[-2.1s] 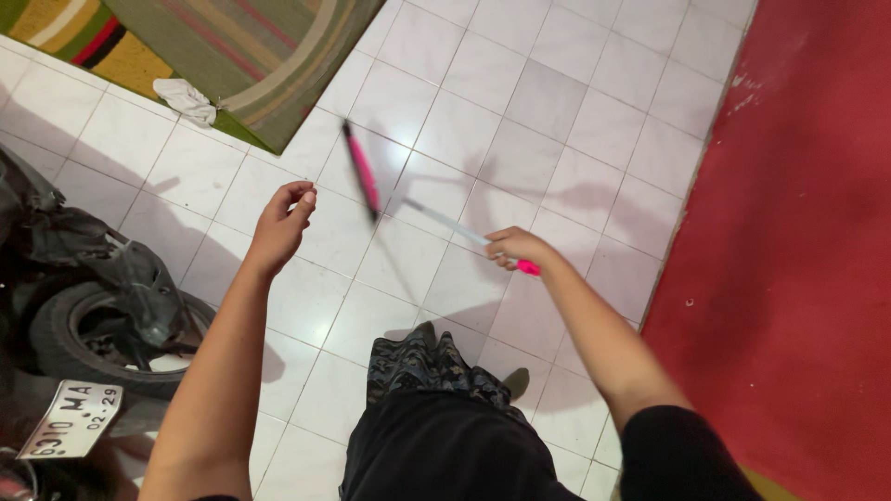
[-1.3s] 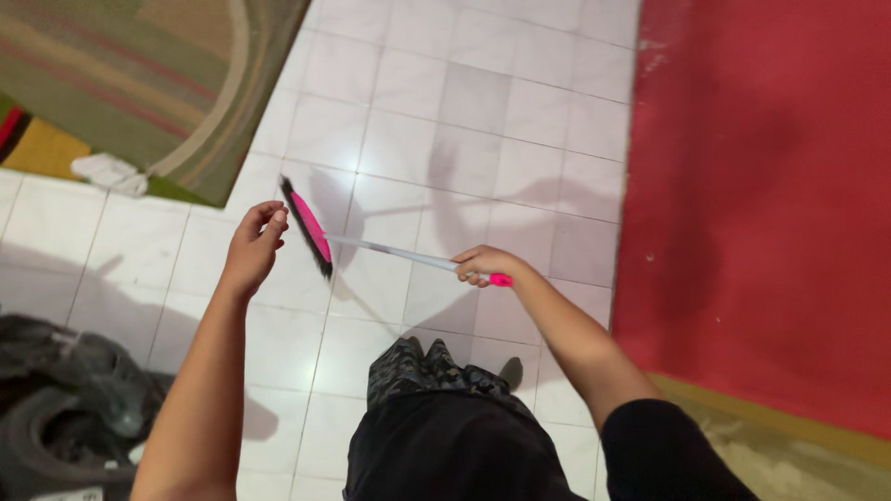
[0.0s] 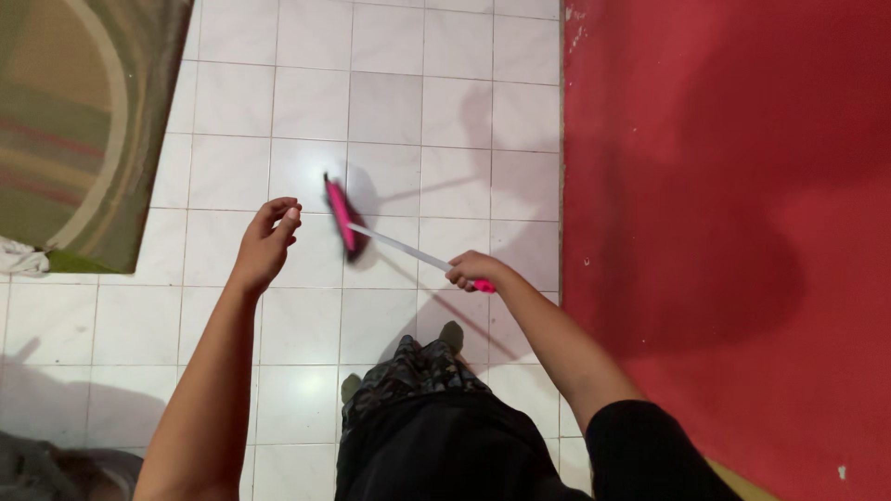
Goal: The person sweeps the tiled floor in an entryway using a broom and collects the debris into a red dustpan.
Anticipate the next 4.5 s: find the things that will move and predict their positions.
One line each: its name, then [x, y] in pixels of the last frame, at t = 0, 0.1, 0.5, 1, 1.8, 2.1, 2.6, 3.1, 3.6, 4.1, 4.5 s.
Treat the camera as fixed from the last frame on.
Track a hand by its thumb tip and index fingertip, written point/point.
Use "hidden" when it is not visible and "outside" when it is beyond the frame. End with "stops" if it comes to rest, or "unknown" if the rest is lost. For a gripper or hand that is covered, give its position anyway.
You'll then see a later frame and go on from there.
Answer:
pink broom with gray handle: [394, 244] [389, 237] [534, 217] [462, 237] [563, 237] [453, 238] [548, 210] [500, 190] [522, 130] [477, 161] [419, 113]
left hand: [295, 211]/[296, 202] [302, 204]/[303, 194] [326, 199]/[327, 190] [323, 212]/[322, 203] [367, 194]/[363, 186] [362, 192]/[358, 183] [398, 158]/[394, 151] [395, 113]/[392, 112] [378, 52]/[376, 54] [335, 56]/[335, 60] [339, 16]/[341, 18]
right hand: [449, 278]/[445, 277] [462, 273]/[452, 267] [572, 265]/[568, 265] [499, 275]/[495, 275] [562, 281]/[565, 283] [498, 275]/[491, 269] [586, 261]/[577, 257] [531, 229]/[527, 229] [566, 186]/[558, 182] [504, 200]/[505, 202] [494, 154]/[482, 151]

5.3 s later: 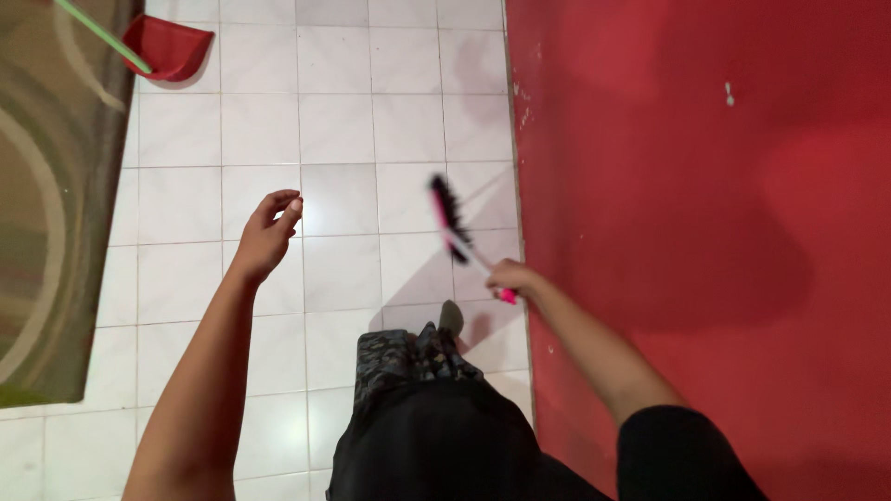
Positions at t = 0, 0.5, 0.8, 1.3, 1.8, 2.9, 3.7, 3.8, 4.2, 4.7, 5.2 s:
pink broom with gray handle: [462, 246] [458, 183] [536, 181] [419, 202] [520, 208] [502, 192] [368, 124] [378, 118] [279, 193] [292, 128] [254, 183]
left hand: [298, 202]/[297, 194] [326, 170]/[322, 164] [320, 178]/[316, 171] [319, 174]/[316, 168] [332, 178]/[328, 171] [280, 199]/[277, 196] [165, 168]/[170, 166] [150, 172]/[157, 169] [100, 209]/[106, 207] [83, 210]/[91, 207] [91, 190]/[97, 187]
right hand: [489, 285]/[490, 287] [530, 219]/[517, 211] [548, 222]/[550, 226] [493, 226]/[482, 223] [539, 246]/[542, 248] [536, 225]/[534, 225] [428, 149]/[429, 152] [429, 144]/[433, 150] [331, 200]/[337, 201] [350, 140]/[355, 142] [319, 182]/[316, 180]

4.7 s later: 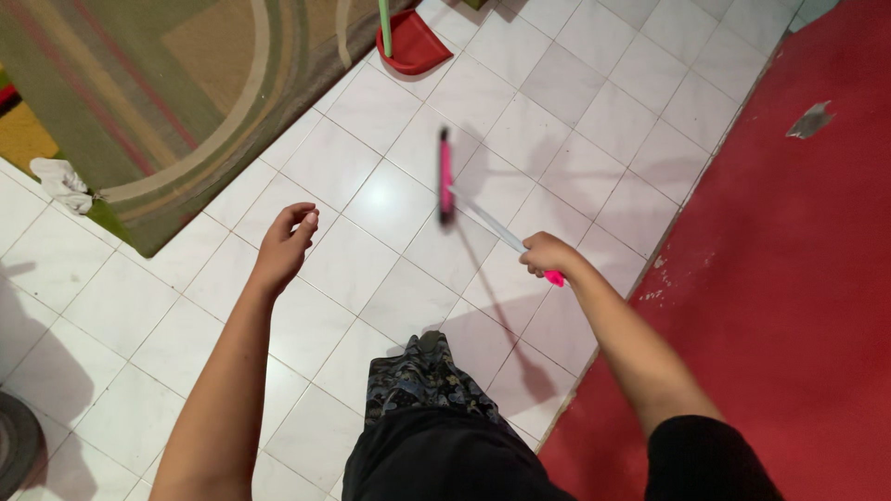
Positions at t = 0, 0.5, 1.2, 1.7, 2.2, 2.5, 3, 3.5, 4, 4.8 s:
pink broom with gray handle: [486, 217] [421, 231] [653, 322] [582, 279] [679, 284] [680, 298] [622, 242] [667, 326] [571, 254] [547, 301]
left hand: [313, 216]/[315, 207] [330, 203]/[329, 194] [539, 166]/[536, 158] [585, 178]/[573, 169] [645, 178]/[632, 170] [628, 181]/[615, 173] [618, 166]/[605, 157] [624, 167]/[613, 161] [574, 142]/[567, 139] [541, 155]/[538, 151]
right hand: [525, 260]/[525, 262] [472, 269]/[468, 259] [657, 376]/[654, 378] [595, 331]/[588, 328] [700, 348]/[691, 343] [676, 340]/[671, 339] [667, 307]/[655, 295] [671, 374]/[667, 373] [577, 317]/[573, 309] [536, 348]/[535, 353]

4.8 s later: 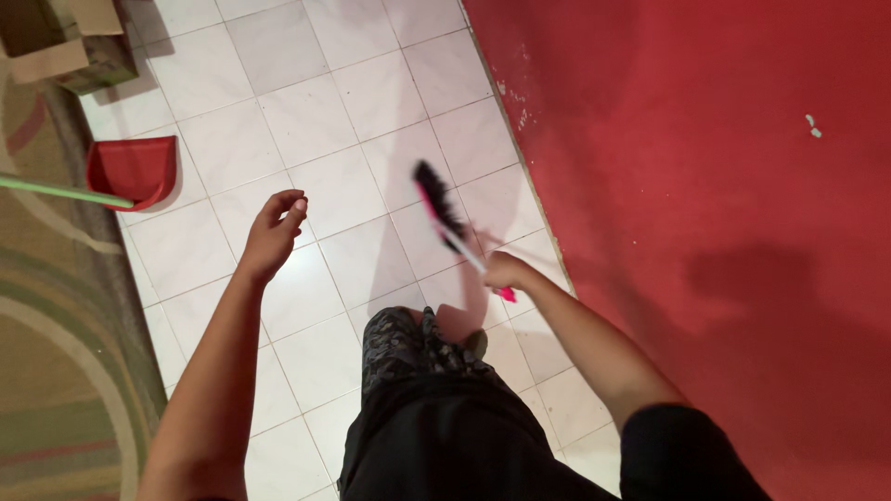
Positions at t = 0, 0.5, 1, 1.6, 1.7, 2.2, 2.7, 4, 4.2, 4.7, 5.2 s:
pink broom with gray handle: [458, 244] [413, 203] [424, 217] [476, 113] [505, 99] [421, 138] [462, 92] [521, 53] [456, 60] [397, 31] [480, 8]
left hand: [305, 202]/[303, 192] [281, 190]/[282, 180] [236, 213]/[235, 203] [297, 106]/[292, 105] [311, 100]/[305, 99] [311, 110]/[305, 111] [302, 103]/[296, 103] [324, 19]/[317, 26] outside/[297, 9] outside outside
right hand: [489, 282]/[492, 285] [484, 241]/[473, 236] [462, 248]/[463, 249] [539, 140]/[533, 141] [552, 132]/[551, 135] [474, 153]/[470, 156] [527, 111]/[521, 114] [548, 88]/[547, 90] [496, 86]/[494, 86] [484, 34]/[469, 38] [503, 35]/[505, 38]

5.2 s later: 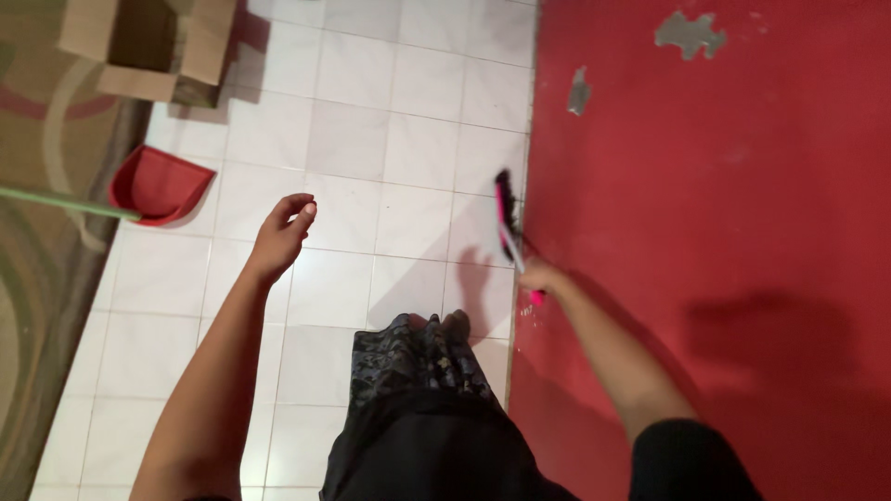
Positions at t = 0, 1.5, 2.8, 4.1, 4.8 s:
pink broom with gray handle: [514, 248] [405, 227] [482, 192] [530, 129] [397, 132]
left hand: [313, 206]/[311, 197] [295, 254]/[290, 244] [339, 214]/[331, 204] [374, 42]/[372, 46] [337, 37]/[337, 41]
right hand: [522, 283]/[524, 283] [459, 241]/[455, 240] [548, 214]/[537, 212] [572, 174]/[568, 174] [458, 165]/[451, 165]

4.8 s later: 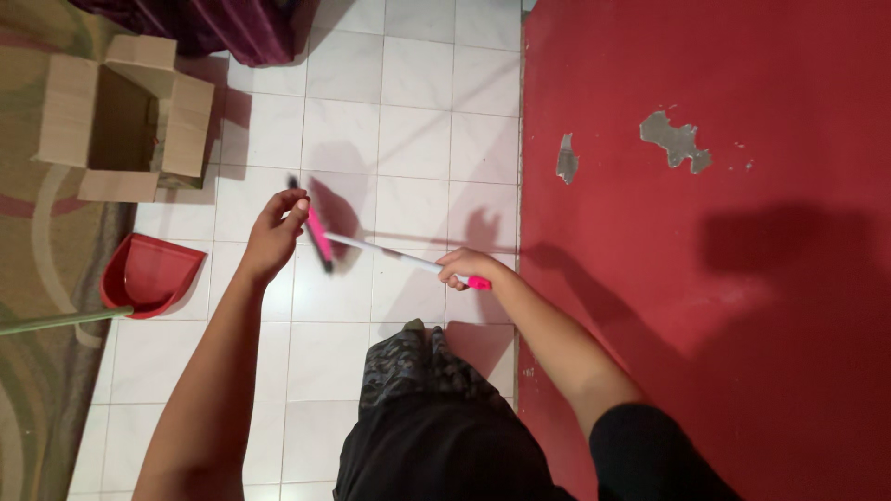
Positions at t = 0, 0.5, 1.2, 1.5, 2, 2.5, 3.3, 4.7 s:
pink broom with gray handle: [379, 249] [494, 221] [411, 224] [505, 207] [455, 194] [488, 119] [403, 127] [381, 38]
left hand: [305, 202]/[306, 194] [299, 196]/[300, 187] [311, 184]/[312, 175] [335, 175]/[335, 166] [339, 158]/[333, 156] [365, 104]/[358, 105] [326, 122]/[320, 125] outside/[284, 8]
right hand: [443, 278]/[436, 276] [523, 265]/[523, 266] [481, 262]/[474, 258] [550, 251]/[546, 248] [485, 229]/[486, 231] [550, 152]/[541, 151] [466, 147]/[469, 149] [447, 41]/[442, 41]

